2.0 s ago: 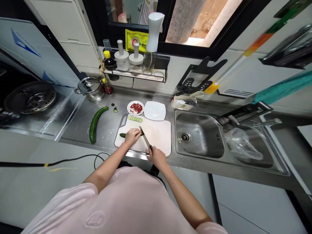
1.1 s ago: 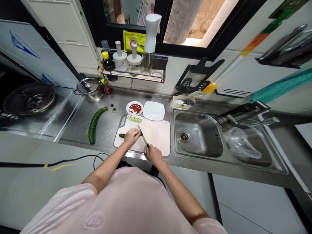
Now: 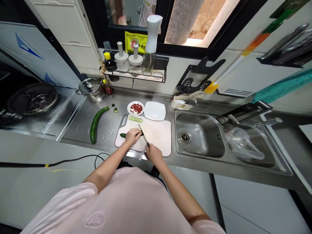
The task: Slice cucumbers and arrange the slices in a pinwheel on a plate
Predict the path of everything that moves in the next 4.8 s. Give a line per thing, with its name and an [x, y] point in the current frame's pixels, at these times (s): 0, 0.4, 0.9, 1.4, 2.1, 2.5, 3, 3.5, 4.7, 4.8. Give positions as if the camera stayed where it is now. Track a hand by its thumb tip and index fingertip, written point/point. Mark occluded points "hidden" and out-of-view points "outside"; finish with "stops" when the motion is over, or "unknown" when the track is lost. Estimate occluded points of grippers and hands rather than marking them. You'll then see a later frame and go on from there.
cleaver with black handle: [144, 136] [144, 136] [145, 140] [144, 136] [148, 143] [150, 141] [150, 140] [152, 143] [156, 140] [156, 140]
left hand: [141, 133]/[142, 133] [141, 133]/[142, 133] [141, 133]/[142, 133] [141, 133]/[142, 134] [141, 133]/[142, 133] [141, 133]/[141, 132] [138, 128]/[138, 124] [145, 135]/[146, 132] [140, 121]/[142, 118] [140, 121]/[142, 119]
right hand: [148, 146]/[150, 148] [147, 146]/[149, 147] [149, 150]/[151, 152] [147, 146]/[149, 147] [152, 155]/[155, 157] [154, 153]/[158, 155] [155, 152]/[158, 153] [158, 154]/[161, 154] [162, 155]/[165, 154] [162, 154]/[165, 155]

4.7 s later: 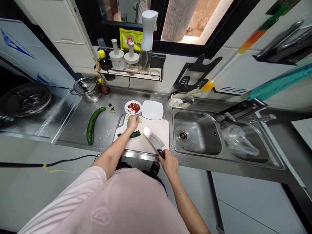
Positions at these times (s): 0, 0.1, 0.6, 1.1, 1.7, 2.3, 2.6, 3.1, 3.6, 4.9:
cleaver with black handle: [154, 140] [154, 140] [154, 139] [153, 139] [152, 137] [145, 135] stops
left hand: [138, 120]/[139, 117] [138, 121]/[139, 119] [138, 122]/[140, 121] [138, 121]/[140, 121] [137, 129]/[138, 128] [138, 133]/[139, 132] stops
right hand: [160, 154]/[163, 154] [160, 154]/[163, 154] [160, 153]/[163, 154] [159, 153]/[162, 154] [157, 151]/[159, 151] [148, 145]/[152, 148] stops

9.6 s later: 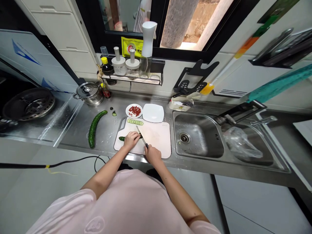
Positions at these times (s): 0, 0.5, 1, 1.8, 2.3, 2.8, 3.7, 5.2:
cleaver with black handle: [143, 138] [145, 143] [142, 137] [146, 144] [149, 140] [149, 141] [155, 142] [154, 140]
thin cucumber slice: hidden hidden hidden hidden [147, 135] [145, 134] [143, 126] [143, 124]
left hand: [140, 137]/[141, 136] [140, 137]/[141, 136] [140, 137]/[141, 136] [140, 137]/[141, 136] [139, 136]/[140, 134] [139, 132]/[140, 128] [141, 126]/[142, 125] [138, 140]/[137, 133]
right hand: [146, 147]/[149, 149] [149, 154]/[152, 156] [145, 146]/[148, 148] [150, 155]/[153, 157] [153, 152]/[157, 154] [155, 152]/[158, 152] [162, 155]/[165, 155] [159, 151]/[162, 154]

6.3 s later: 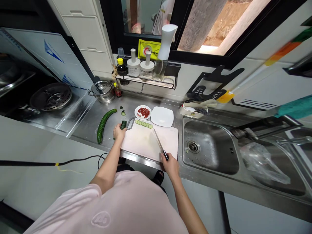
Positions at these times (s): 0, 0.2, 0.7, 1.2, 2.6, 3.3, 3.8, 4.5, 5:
cleaver with black handle: [159, 142] [159, 141] [161, 141] [161, 141] [157, 142] [151, 145] stops
thin cucumber slice: [151, 127] [151, 127] [151, 127] [151, 126] [143, 134] stops
left hand: [125, 128]/[121, 125] [126, 129]/[122, 125] [135, 127]/[133, 123] [150, 127]/[150, 124] [141, 133]/[142, 131] stops
right hand: [163, 154]/[166, 157] [163, 154]/[166, 157] [164, 154]/[167, 157] [164, 153]/[167, 156] [161, 155]/[164, 158] [156, 156]/[160, 159] [156, 157]/[159, 158] [156, 159]/[159, 161] [155, 156]/[158, 158]

